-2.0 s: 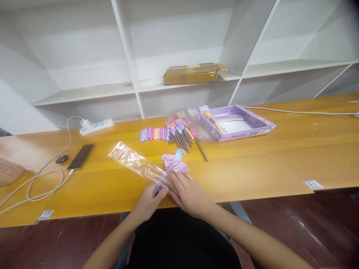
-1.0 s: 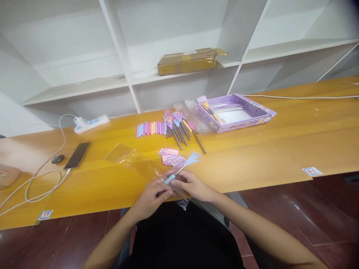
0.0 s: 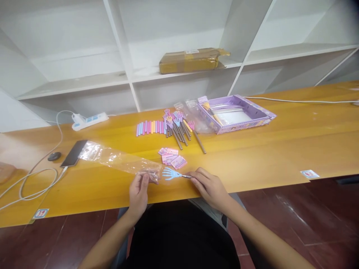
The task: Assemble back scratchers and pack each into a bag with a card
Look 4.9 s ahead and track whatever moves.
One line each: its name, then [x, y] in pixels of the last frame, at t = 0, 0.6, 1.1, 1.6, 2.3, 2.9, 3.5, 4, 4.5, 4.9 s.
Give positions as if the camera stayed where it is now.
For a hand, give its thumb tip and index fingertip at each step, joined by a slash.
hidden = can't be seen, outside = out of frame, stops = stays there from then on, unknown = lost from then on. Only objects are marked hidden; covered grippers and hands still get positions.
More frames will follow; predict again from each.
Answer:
blue back scratcher: [188, 176] [187, 178] [185, 179] [185, 181] [181, 183] [168, 179] [156, 179] [146, 183] [138, 179] [139, 177]
clear plastic bag: [120, 161] [120, 161] [120, 172] [124, 180] [115, 185] [114, 179] [124, 180] [134, 179] [131, 177] [132, 174]
left hand: [146, 174]/[151, 180] [153, 176]/[156, 181] [164, 183]/[166, 194] [166, 186]/[168, 195] [162, 183]/[161, 183] [155, 177]/[155, 182] [157, 178]/[158, 181] [168, 187]/[166, 189] [166, 181]/[167, 183] [164, 182]/[164, 183]
right hand: [193, 179]/[186, 175] [193, 180]/[186, 177] [192, 181]/[185, 177] [190, 183]/[187, 181] [186, 186]/[183, 183] [191, 182]/[188, 184] [182, 181]/[183, 187] [179, 188]/[176, 185] [179, 191]/[174, 171] [184, 186]/[176, 183]

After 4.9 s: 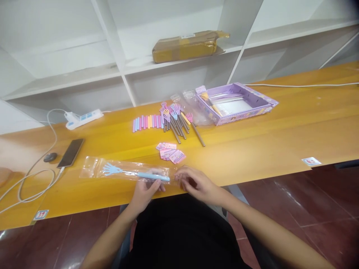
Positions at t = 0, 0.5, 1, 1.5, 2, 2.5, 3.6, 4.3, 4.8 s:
blue back scratcher: [136, 174] [145, 175] [148, 176] [149, 176] [165, 162] [168, 164] [168, 194] stops
clear plastic bag: [128, 172] [134, 170] [139, 171] [139, 171] [162, 154] [166, 156] [168, 189] stops
left hand: [162, 178]/[162, 178] [168, 185]/[172, 181] [175, 190]/[175, 186] [175, 190]/[176, 185] [170, 185]/[169, 178] [173, 189]/[171, 179] [159, 165]/[162, 167] [162, 166]/[162, 164] [161, 165]/[158, 171]
right hand: [182, 181]/[174, 179] [178, 184]/[177, 185] [176, 185]/[177, 185] [175, 185]/[176, 178] [174, 185]/[183, 186] [177, 189]/[181, 191] [179, 215]/[180, 217] [182, 213]/[189, 215] [184, 157]/[177, 151]

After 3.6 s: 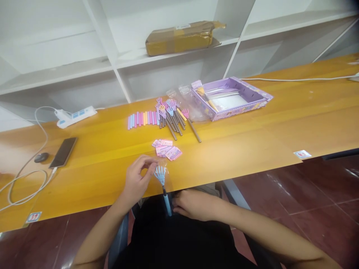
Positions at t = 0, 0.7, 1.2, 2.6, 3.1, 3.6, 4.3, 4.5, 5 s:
pink and purple card: [174, 153] [174, 153] [173, 153] [161, 175] [153, 158] [157, 155] [157, 153] [157, 156] [156, 159]
left hand: [155, 163]/[157, 164] [158, 164]/[157, 162] [156, 163]/[154, 169] [141, 163]/[150, 173] [154, 169]/[156, 164] [157, 173]/[158, 159] [154, 175]/[158, 157] stops
right hand: [175, 211]/[177, 212] [179, 208]/[186, 210] [180, 154]/[173, 148] [176, 166]/[173, 167] [166, 159]/[157, 158] [170, 153]/[156, 146] [170, 154]/[160, 149] [170, 154]/[160, 152] [168, 160]/[158, 153]

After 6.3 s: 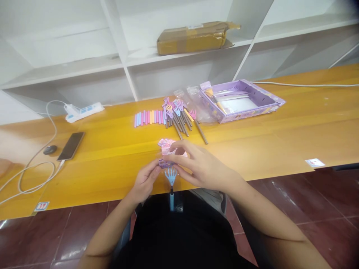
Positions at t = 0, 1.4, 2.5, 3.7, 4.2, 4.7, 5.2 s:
pink and purple card: [167, 164] [169, 157] [171, 158] [168, 158] [167, 158] [163, 162] [167, 163]
left hand: [160, 168]/[167, 159] [162, 168]/[158, 149] [163, 168]/[166, 159] [163, 168]/[165, 159] [161, 167]/[161, 168] [161, 164]/[149, 161] [162, 166]/[153, 167]
right hand: [176, 166]/[162, 158] [184, 154]/[164, 149] [182, 158]/[165, 152] [179, 170]/[164, 170] [165, 163]/[168, 160] [165, 163]/[173, 169] [172, 165]/[174, 169]

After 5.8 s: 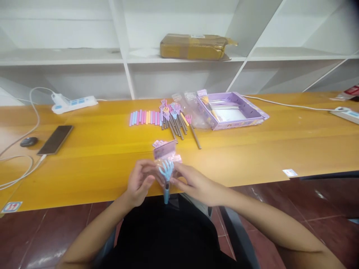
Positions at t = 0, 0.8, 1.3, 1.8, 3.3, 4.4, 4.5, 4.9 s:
blue back scratcher: [167, 184] [226, 96] [212, 113] [219, 110] stops
clear plastic bag: [167, 173] [228, 87] [209, 109] [218, 107] stops
pink and purple card: [164, 149] [236, 65] [203, 94] stops
purple-claw metal back scratcher: hidden hidden hidden hidden hidden [219, 156] [220, 172] [214, 166]
purple handle sleeve: [131, 119] [131, 119] [131, 119] [131, 119] [131, 119] [139, 160] [156, 176] [158, 171]
left hand: [151, 178]/[154, 166] [167, 176]/[169, 168] [168, 177]/[169, 172] [167, 178]/[170, 173] [128, 122]/[124, 121] [130, 164]/[131, 165] [146, 176]/[147, 177] [146, 172]/[151, 172]
right hand: [168, 181]/[168, 183] [222, 93]/[223, 94] [218, 117]/[219, 114] unknown

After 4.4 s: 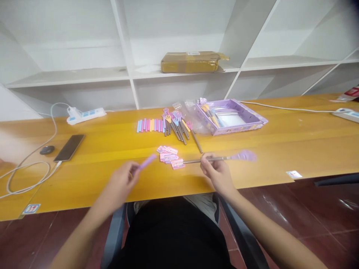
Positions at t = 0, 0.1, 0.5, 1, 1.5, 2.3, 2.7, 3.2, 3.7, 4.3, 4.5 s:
purple-claw metal back scratcher: [219, 158] [221, 173] [215, 168] [212, 173] [210, 174] [210, 175] [211, 176] [212, 177] [212, 179] stops
purple handle sleeve: [146, 163] [162, 178] [163, 174] [163, 174] [163, 176] [165, 178] [167, 180] stops
left hand: [138, 168]/[138, 168] [152, 179]/[152, 180] [152, 175]/[156, 175] [151, 175]/[159, 174] [151, 175]/[158, 176] [152, 178]/[160, 177] [155, 181]/[162, 179] [156, 183]/[163, 181] [154, 181]/[162, 179] stops
right hand: [202, 155]/[203, 160] [203, 162]/[200, 167] [202, 162]/[201, 167] [206, 165]/[199, 172] [204, 167]/[198, 173] [206, 168]/[199, 175] [208, 167]/[201, 176] [208, 167]/[201, 176] [206, 168]/[201, 178] stops

